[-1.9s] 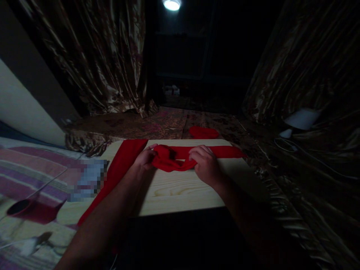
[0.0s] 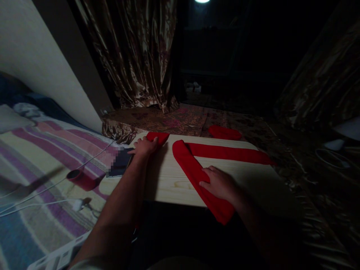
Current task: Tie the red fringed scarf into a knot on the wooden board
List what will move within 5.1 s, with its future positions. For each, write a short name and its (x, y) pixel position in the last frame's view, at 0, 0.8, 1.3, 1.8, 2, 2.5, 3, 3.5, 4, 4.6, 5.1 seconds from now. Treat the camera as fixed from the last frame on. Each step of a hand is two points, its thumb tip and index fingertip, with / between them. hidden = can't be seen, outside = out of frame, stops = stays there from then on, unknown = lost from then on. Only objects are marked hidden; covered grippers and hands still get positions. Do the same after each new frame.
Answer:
left hand: (158, 137)/(148, 139) (187, 147)/(184, 146) (182, 149)/(178, 148) (184, 154)/(184, 149) (184, 152)/(183, 150) (182, 143)/(181, 141) (180, 142)/(180, 139) (181, 149)/(174, 146) (175, 147)/(173, 144) (178, 149)/(174, 148) (178, 148)/(175, 143)
right hand: (201, 182)/(202, 170) (200, 183)/(204, 170) (205, 182)/(200, 175) (205, 183)/(197, 181) (205, 184)/(198, 180) (214, 175)/(208, 173) (209, 191)/(203, 182) (215, 155)/(211, 154) (227, 148)/(222, 147) (215, 155)/(212, 150) (216, 157)/(213, 153)

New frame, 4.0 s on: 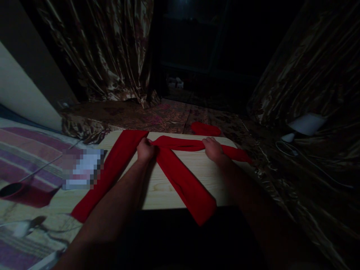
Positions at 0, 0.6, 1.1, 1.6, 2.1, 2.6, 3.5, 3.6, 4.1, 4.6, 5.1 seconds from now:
red fringed scarf: (181, 144) (181, 145) (181, 145) (182, 145) (184, 146) (181, 145) (185, 143) (184, 143) (192, 144) (189, 144) (186, 144)
left hand: (154, 146)/(153, 143) (158, 147)/(154, 147) (158, 146)/(155, 141) (157, 145)/(156, 143) (161, 148)/(157, 137) (156, 149)/(161, 142) (159, 149)/(163, 143) (160, 149)/(163, 144) (179, 148)/(178, 138) (179, 155)/(178, 144) (175, 154)/(176, 143)
right hand: (208, 145)/(203, 143) (196, 152)/(193, 147) (198, 154)/(195, 150) (167, 203)/(160, 187) (182, 165)/(176, 159) (201, 146)/(198, 145) (169, 187)/(167, 167) (169, 187)/(167, 167) (171, 184)/(168, 169) (211, 156)/(213, 152) (217, 151)/(216, 148)

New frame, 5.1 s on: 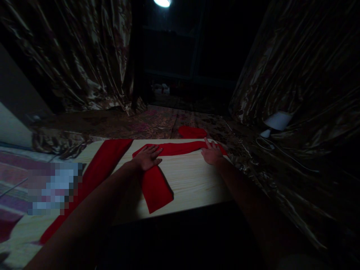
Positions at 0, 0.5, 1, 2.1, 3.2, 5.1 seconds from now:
right hand: (202, 153)/(201, 150) (206, 145)/(204, 141) (198, 153)/(196, 153) (193, 147)/(191, 142) unknown

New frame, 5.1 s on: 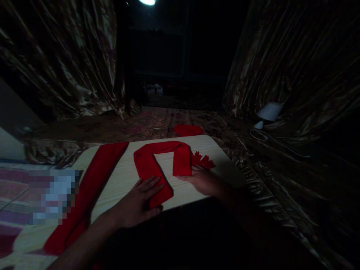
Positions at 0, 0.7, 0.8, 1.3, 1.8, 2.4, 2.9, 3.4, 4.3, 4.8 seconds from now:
red fringed scarf: (164, 147) (159, 158) (159, 159) (158, 161) (161, 164) (162, 166) (165, 168) (163, 162) (169, 158) (169, 160)
left hand: (159, 208)/(165, 185) (169, 193)/(175, 181) (169, 192)/(173, 178) (134, 188)/(135, 182) (151, 163)/(156, 158) (157, 165)/(155, 154) (158, 165)/(155, 155) (155, 160)/(157, 156) (165, 161)/(162, 164) (162, 167)/(163, 165)
right hand: (192, 183)/(177, 177) (169, 180)/(166, 163) (170, 181)/(165, 163) (174, 172)/(168, 167) (169, 156)/(165, 156) (160, 156)/(155, 154) (161, 148)/(159, 148) (170, 149)/(170, 151) (186, 144)/(185, 142) (194, 147)/(190, 146)

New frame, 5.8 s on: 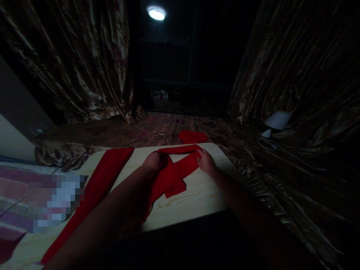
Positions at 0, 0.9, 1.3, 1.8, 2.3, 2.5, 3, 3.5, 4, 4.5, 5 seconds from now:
red fringed scarf: (175, 167) (171, 167) (172, 166) (173, 163) (172, 166) (172, 166) (173, 167) (171, 170) (170, 170) (170, 173) (165, 167)
left hand: (165, 159)/(165, 158) (155, 161)/(155, 160) (158, 159)/(154, 148) (151, 156)/(148, 150) (164, 162)/(160, 164) (168, 165)/(164, 169) (170, 166)/(168, 167) (163, 166)/(164, 167) (160, 160)/(161, 161) (160, 163)/(161, 165) (153, 160)/(159, 170)
right hand: (198, 157)/(195, 150) (202, 157)/(198, 153) (196, 158)/(201, 151) (199, 158)/(199, 152) (183, 178)/(180, 178) (182, 178)/(178, 178) (170, 206)/(169, 202) (182, 172)/(177, 168) (182, 176)/(176, 169) (184, 179)/(180, 174) (155, 198)/(157, 185)

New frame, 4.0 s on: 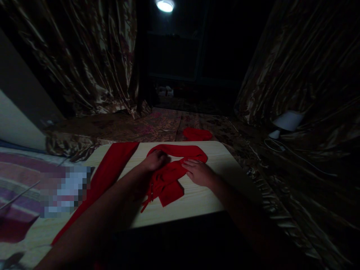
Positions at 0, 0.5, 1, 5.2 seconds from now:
red fringed scarf: (174, 167) (174, 169) (170, 163) (168, 163)
left hand: (165, 156)/(166, 157) (165, 159)/(166, 161) (158, 155)/(164, 165) (152, 175)/(157, 176)
right hand: (186, 173)/(180, 165) (189, 176)/(184, 171) (159, 193)/(161, 181) unknown

